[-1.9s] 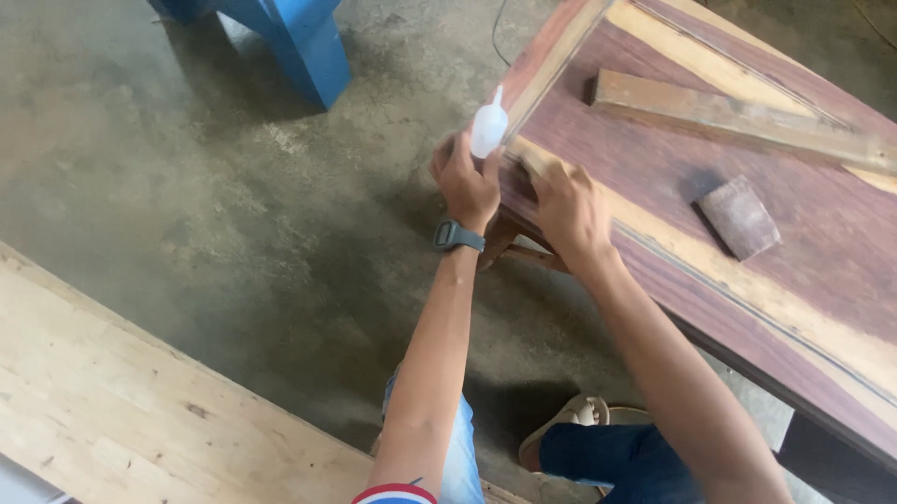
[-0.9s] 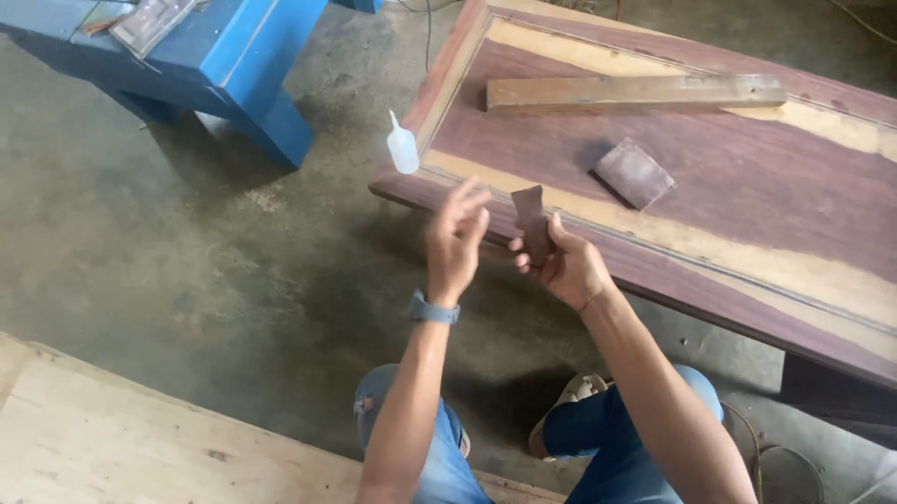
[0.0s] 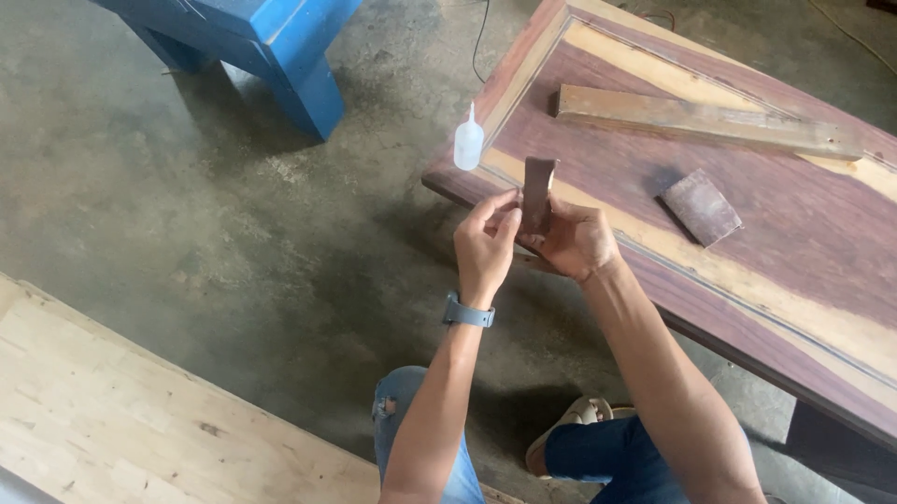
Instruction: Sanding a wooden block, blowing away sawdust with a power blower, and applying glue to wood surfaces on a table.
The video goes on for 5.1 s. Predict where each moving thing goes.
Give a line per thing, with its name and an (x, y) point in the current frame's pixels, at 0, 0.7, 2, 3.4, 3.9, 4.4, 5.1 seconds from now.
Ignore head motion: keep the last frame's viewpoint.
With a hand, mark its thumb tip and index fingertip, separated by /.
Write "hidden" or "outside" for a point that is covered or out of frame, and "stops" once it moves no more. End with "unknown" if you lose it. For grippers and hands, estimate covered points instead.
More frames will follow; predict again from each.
small wooden sanding block with sandpaper: (537, 196) (512, 172) (547, 163) (518, 168) (515, 164) (518, 165) (553, 198)
left hand: (517, 209)/(515, 190) (444, 193)/(453, 185) (442, 176)/(419, 158) (485, 178)/(454, 146) (484, 175)/(447, 141) (484, 178)/(448, 142) (484, 183)/(453, 147)
right hand: (548, 193)/(537, 197) (521, 180)/(530, 168) (549, 185)/(556, 170) (525, 174)/(528, 178) (537, 178)/(536, 179) (535, 181)/(539, 183) (558, 214)/(565, 212)

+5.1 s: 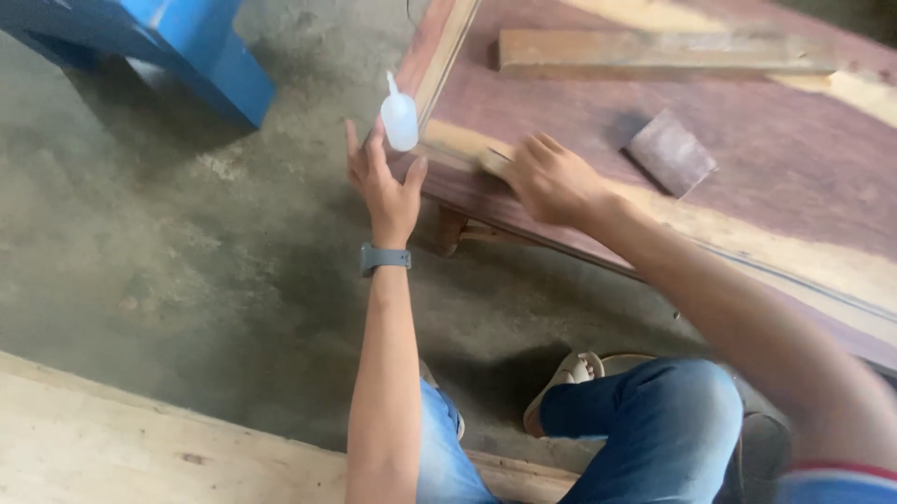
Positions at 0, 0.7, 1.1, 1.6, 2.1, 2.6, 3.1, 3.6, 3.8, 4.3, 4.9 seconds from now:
white plastic glue bottle: (399, 119) (399, 119) (399, 119) (399, 119) (404, 118) (545, 171) (615, 150) (608, 160) (597, 167) (622, 166) (622, 175)
small wooden sanding block with sandpaper: (500, 167) (477, 158) (477, 186) (544, 205) (664, 200) (688, 219) stops
left hand: (425, 157)/(382, 121) (426, 156)/(384, 119) (423, 159)/(382, 119) (424, 156)/(379, 117) (425, 136)/(395, 125) (542, 196)/(522, 173) (504, 216)/(459, 160) (496, 222)/(471, 170) (496, 222)/(473, 170) (499, 219)/(503, 182) (495, 219)/(471, 150)
right hand: (511, 181)/(518, 177) (493, 165)/(489, 170) (492, 183)/(489, 188) (556, 212)/(564, 211) (664, 209)/(674, 196) (532, 199)/(541, 168) (595, 161)/(631, 138) (611, 168)/(623, 144) (611, 171)/(611, 149) (640, 169)/(622, 150) (637, 175)/(633, 171)

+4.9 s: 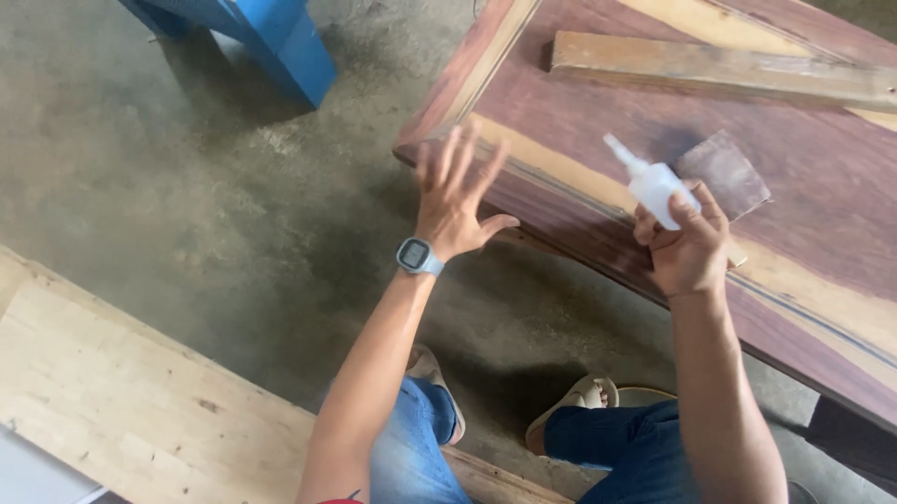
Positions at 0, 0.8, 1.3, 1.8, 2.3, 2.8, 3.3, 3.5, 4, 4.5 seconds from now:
white plastic glue bottle: (660, 192) (614, 189) (606, 194) (604, 193) (605, 193) (604, 194) (604, 194) (604, 194) (616, 186) (605, 190)
left hand: (522, 221)/(507, 147) (522, 225)/(492, 139) (523, 226)/(490, 140) (522, 225)/(490, 140) (522, 225)/(490, 139) (522, 224)/(491, 140) (522, 223)/(490, 140) (522, 223)/(490, 140) (521, 223)/(489, 139) (420, 163)/(371, 125)
right hand: (678, 195)/(674, 190) (603, 189)/(619, 191) (593, 190)/(611, 195) (589, 192)/(609, 194) (590, 192)/(612, 192) (586, 194)/(608, 194) (586, 194)/(610, 191) (586, 195)/(611, 191) (602, 181)/(621, 183) (589, 187)/(612, 182)

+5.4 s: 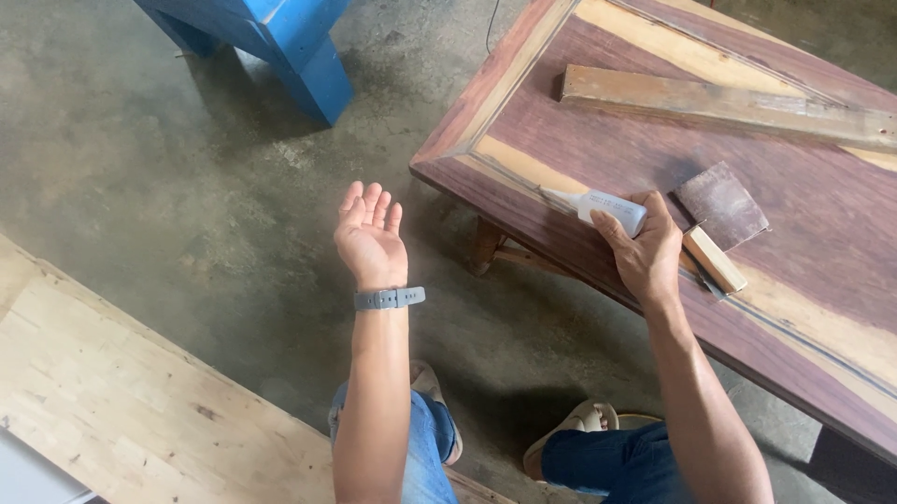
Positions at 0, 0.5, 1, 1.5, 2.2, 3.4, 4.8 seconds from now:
white plastic glue bottle: (610, 211) (610, 211) (605, 209) (587, 241) (639, 207) (610, 203) (609, 197)
left hand: (354, 200)/(355, 182) (350, 200)/(350, 181) (478, 205)/(481, 181) (583, 239)/(574, 240) (359, 197)/(359, 183) (329, 202)/(328, 189) (332, 201)/(333, 189)
right hand: (594, 213)/(620, 205) (595, 212)/(619, 207) (619, 217)/(625, 209) (572, 259)/(603, 225) (649, 201)/(654, 197) (608, 197)/(621, 191) (604, 194)/(621, 185)

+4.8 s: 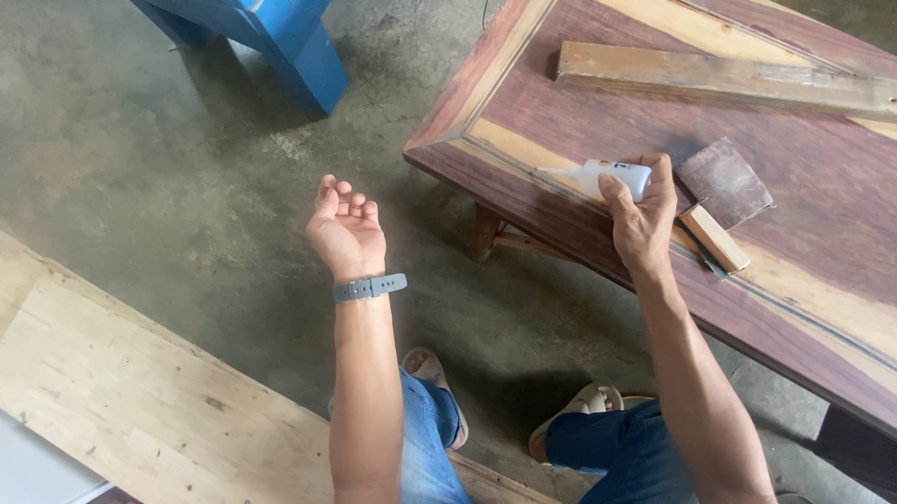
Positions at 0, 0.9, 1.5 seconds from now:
white plastic glue bottle: (611, 179) (586, 187) (586, 203)
left hand: (328, 192)/(328, 180) (604, 158)/(593, 136) (612, 158)/(602, 155)
right hand: (606, 175)/(623, 166) (569, 208)/(598, 182) (569, 214)/(561, 196)

